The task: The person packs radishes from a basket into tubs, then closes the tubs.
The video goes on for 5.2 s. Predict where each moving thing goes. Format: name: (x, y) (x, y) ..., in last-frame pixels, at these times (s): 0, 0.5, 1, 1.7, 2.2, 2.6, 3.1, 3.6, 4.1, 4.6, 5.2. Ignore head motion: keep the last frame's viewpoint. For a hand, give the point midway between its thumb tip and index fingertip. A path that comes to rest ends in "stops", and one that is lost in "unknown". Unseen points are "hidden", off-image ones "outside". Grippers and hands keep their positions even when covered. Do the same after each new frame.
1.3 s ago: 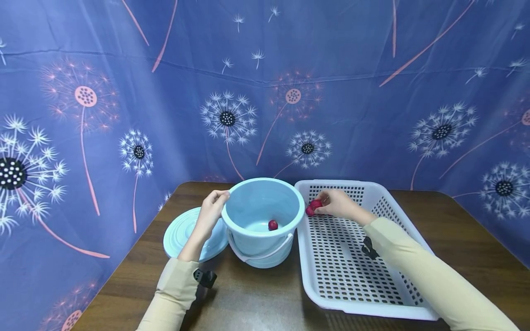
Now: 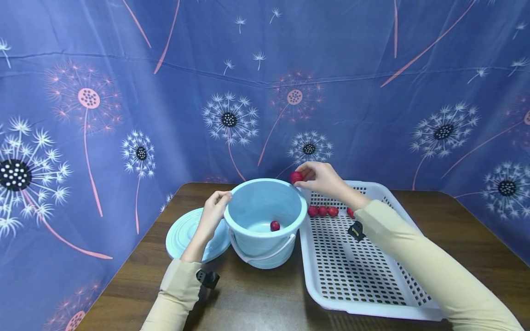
small red radish: (296, 177) (276, 180) (264, 186) (255, 196) (254, 200) (251, 227) hidden hidden hidden hidden hidden
right hand: (301, 179) (281, 182) (267, 188) (258, 198) (257, 202) (258, 200) (257, 198) (262, 189) (288, 182) (316, 185) (340, 195)

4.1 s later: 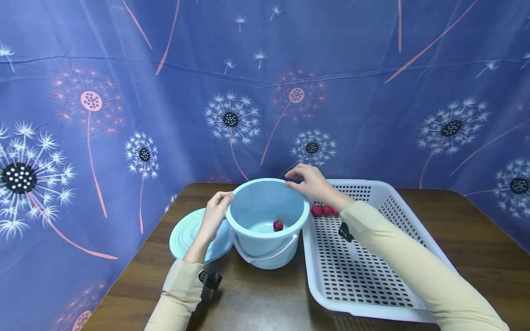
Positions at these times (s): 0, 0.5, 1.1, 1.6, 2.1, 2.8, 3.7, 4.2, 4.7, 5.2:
small red radish: (356, 212) (356, 212) (356, 212) (356, 212) (356, 212) (358, 214) (355, 217) (354, 213) (347, 199) (334, 185)
right hand: (290, 182) (319, 185) (344, 194) (352, 198) (356, 205) (363, 211) (362, 220) (362, 218) (351, 203) (337, 186)

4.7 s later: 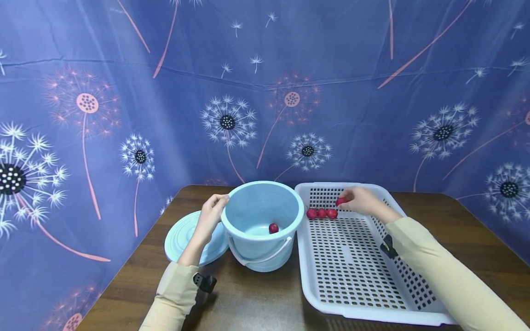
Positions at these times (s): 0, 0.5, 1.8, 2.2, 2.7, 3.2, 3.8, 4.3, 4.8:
small red radish: (341, 201) (328, 187) (277, 182) (267, 190) (256, 198) (253, 200) (247, 231) hidden hidden
right hand: (345, 205) (331, 188) (280, 184) (271, 191) (258, 200) (254, 202) (255, 200) (261, 192) (292, 180)

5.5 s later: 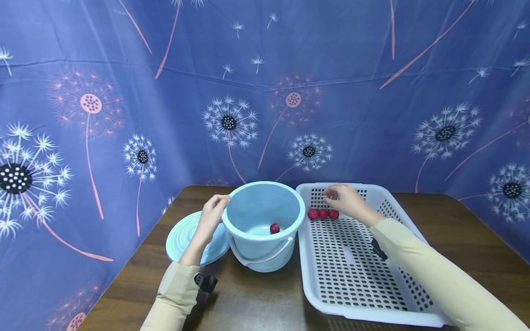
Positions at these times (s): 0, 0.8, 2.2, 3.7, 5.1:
small red radish: (334, 214) (334, 214) (334, 219) (331, 197) (275, 181)
right hand: (330, 198) (336, 212) (339, 223) (336, 201) (280, 184)

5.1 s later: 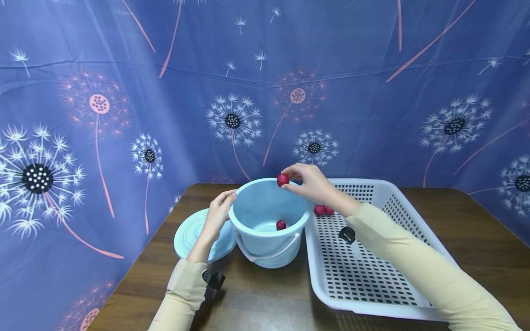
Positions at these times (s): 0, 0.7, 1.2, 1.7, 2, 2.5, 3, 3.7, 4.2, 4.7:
small red radish: (282, 180) (261, 189) (255, 194) (254, 198) (260, 225) stops
right hand: (287, 182) (267, 192) (261, 198) (260, 200) (260, 199) (260, 197) (269, 189) (308, 181) (324, 184) (331, 190)

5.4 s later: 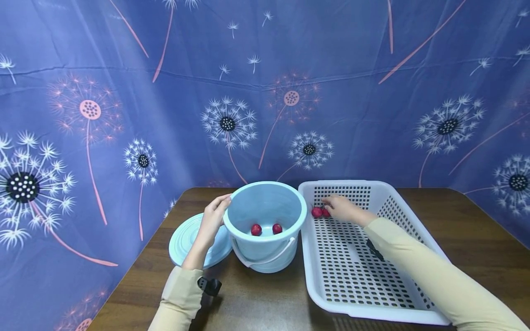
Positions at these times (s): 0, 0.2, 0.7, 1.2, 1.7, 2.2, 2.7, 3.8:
small red radish: (326, 212) (326, 214) (330, 215) (331, 216) (331, 214) (329, 205) (321, 195) (274, 182)
right hand: (329, 205) (332, 209) (335, 219) (337, 221) (336, 218) (334, 208) (326, 197) (279, 183)

